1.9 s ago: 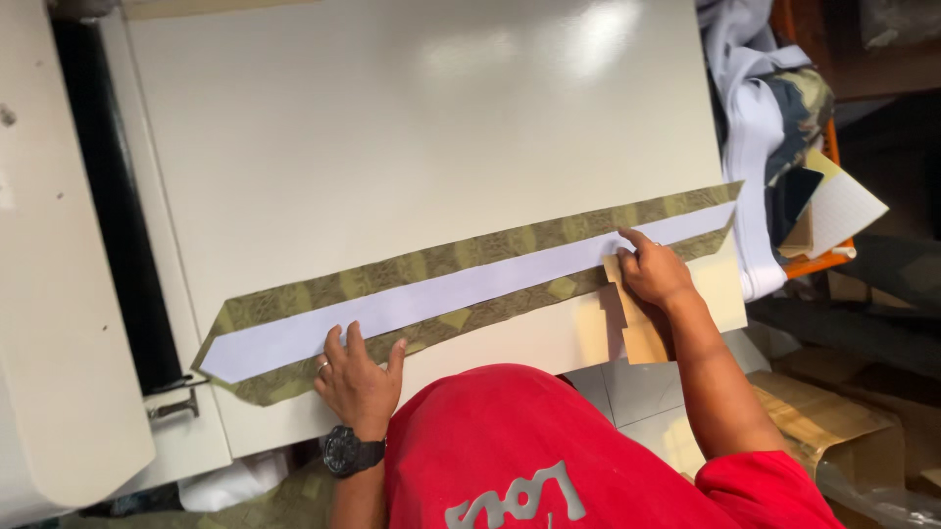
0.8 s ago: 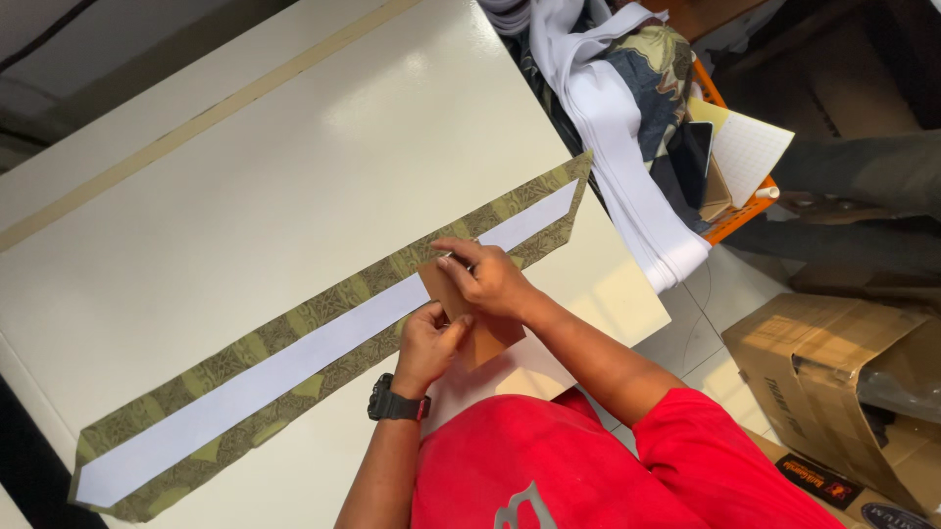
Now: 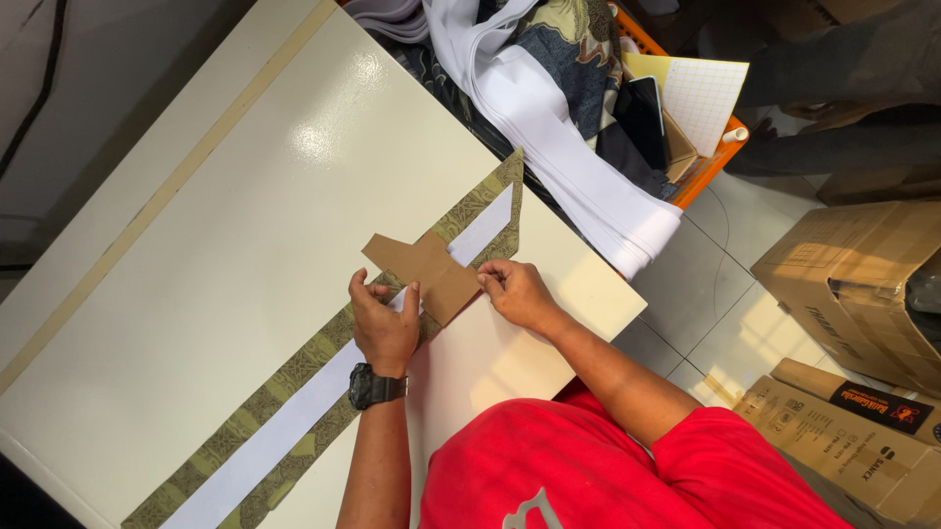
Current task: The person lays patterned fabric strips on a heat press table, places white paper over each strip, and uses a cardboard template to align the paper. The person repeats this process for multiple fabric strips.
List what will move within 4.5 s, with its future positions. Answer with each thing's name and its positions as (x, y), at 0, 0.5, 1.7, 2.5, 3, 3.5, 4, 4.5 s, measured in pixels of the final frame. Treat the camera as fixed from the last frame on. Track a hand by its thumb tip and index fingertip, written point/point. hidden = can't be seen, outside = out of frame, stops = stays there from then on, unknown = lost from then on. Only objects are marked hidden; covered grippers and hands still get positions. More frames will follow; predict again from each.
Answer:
left hand: (415, 288)/(366, 273) (463, 280)/(434, 245) (468, 295)/(436, 257) stops

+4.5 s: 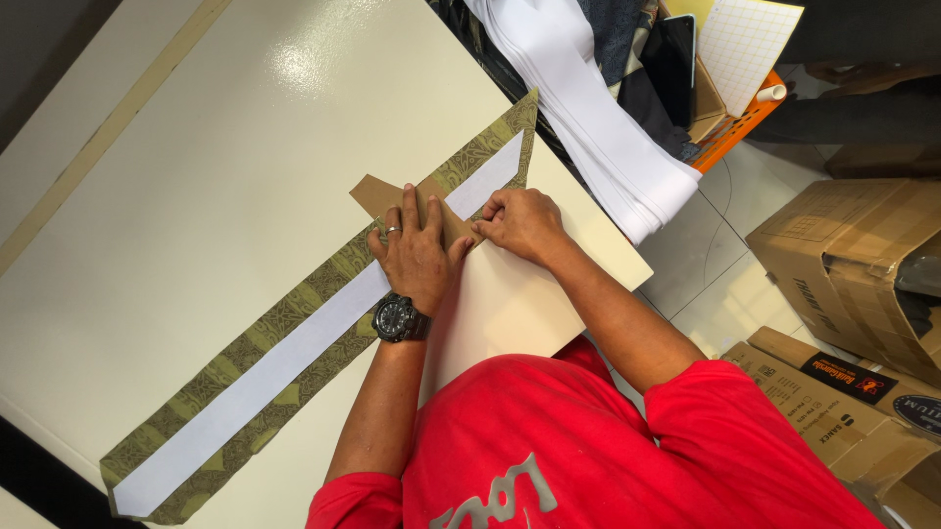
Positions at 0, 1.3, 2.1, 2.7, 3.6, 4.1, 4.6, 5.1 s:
olive patterned fabric strip: (326, 322) (326, 322) (325, 316) (251, 308) (157, 398) stops
white paper strip: (326, 323) (326, 323) (324, 315) (250, 307) (157, 396) stops
brown cardboard template: (416, 210) (423, 271) (493, 344) stops
left hand: (469, 243)/(431, 200) (401, 301)/(339, 273) (231, 436)/(195, 457) (167, 417)/(134, 435) (202, 479)/(166, 499) outside outside outside
right hand: (475, 228)/(490, 224) (494, 270)/(510, 272) (456, 240)/(457, 185) (394, 215)/(395, 159) (388, 253)/(379, 198) (370, 297)/(356, 250) (316, 414)/(289, 388) (323, 482)/(295, 478)

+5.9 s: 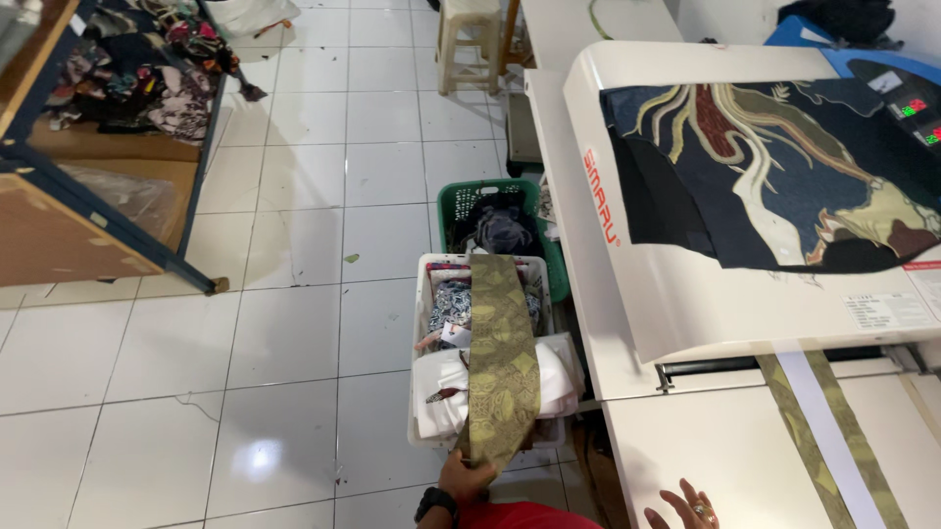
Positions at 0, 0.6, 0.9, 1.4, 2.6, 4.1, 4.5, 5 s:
olive patterned fabric strip: (501, 360) (515, 325) (539, 315) outside outside outside outside outside
left hand: (492, 458)/(480, 461) (513, 322)/(517, 330) (570, 267)/(575, 257) outside (739, 458)/(718, 444) (760, 437)/(743, 372) (761, 451)/(757, 384) (788, 484)/(784, 419)
right hand: (640, 490)/(661, 482) (652, 528)/(664, 506) outside/(671, 507) (709, 513)/(700, 439) outside outside outside outside

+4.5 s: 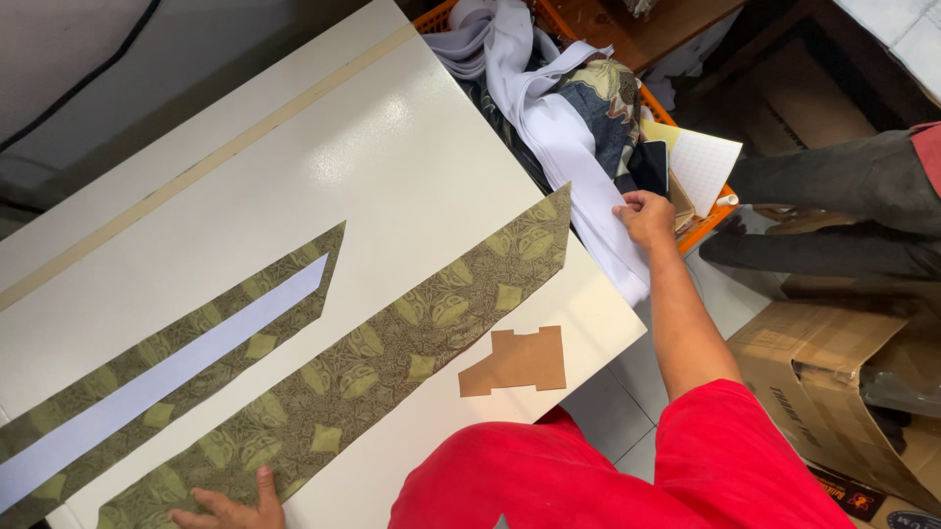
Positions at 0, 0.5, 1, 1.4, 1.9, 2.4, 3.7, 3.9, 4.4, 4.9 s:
olive patterned fabric strip: (353, 375) (363, 398) stops
white paper strip: (603, 206) (661, 170) (509, 231) (538, 245) (499, 346) (388, 382) (391, 383) (389, 381) (389, 380) (376, 379)
left hand: (261, 461)/(182, 487) (280, 451)/(212, 460) (440, 421)/(372, 338) (415, 452)/(424, 445) outside outside outside outside outside (183, 523)/outside
right hand: (613, 210)/(623, 200) (671, 160)/(665, 161) (498, 328)/(474, 281) (535, 274)/(544, 192) (629, 203)/(614, 190) (520, 262)/(522, 258) (525, 275)/(532, 277) (523, 274)/(529, 273) (521, 267)/(526, 265) (540, 241)/(546, 237)

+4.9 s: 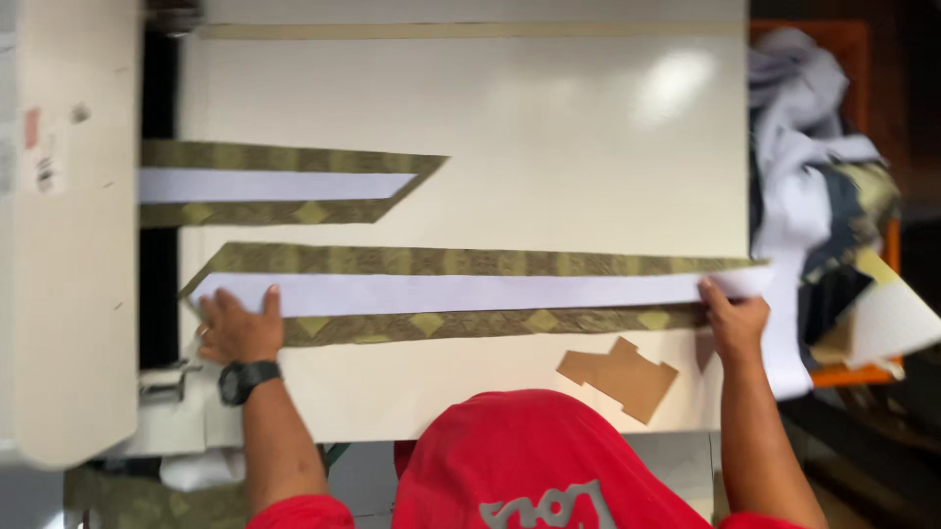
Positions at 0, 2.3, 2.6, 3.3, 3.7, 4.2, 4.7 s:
brown cardboard template: (622, 378) (622, 378) (618, 371) (435, 347) (340, 355) (338, 324) (328, 325)
right hand: (705, 282)/(711, 282) (736, 313)/(746, 317) (634, 401)/(662, 355) (458, 374)/(465, 367) (356, 344)/(362, 334) (348, 313)/(355, 303) (335, 316)/(346, 298)

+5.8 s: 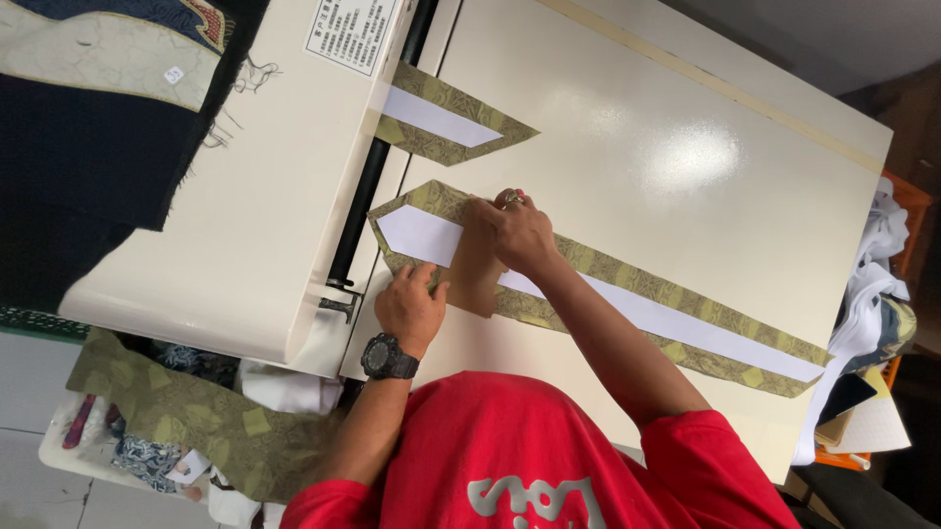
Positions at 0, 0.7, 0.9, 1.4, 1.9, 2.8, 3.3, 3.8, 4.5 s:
brown cardboard template: (476, 262) (469, 258) (471, 258) (470, 261) (472, 260) (481, 263) (500, 263) (555, 278) (721, 331)
left hand: (444, 284)/(433, 267) (456, 337)/(437, 287) (457, 334)/(436, 285) (462, 330)/(436, 289) (462, 326)/(438, 282) (469, 332)/(445, 288) (492, 310)/(459, 264) (567, 283)/(567, 285) (749, 367)/(757, 329)
right hand: (499, 223)/(475, 198) (495, 218)/(474, 190) (497, 216)/(475, 190) (495, 223)/(472, 193) (496, 223)/(472, 193) (475, 230)/(493, 200) (509, 226)/(517, 216) (608, 332)/(599, 324) (745, 384)/(737, 377)

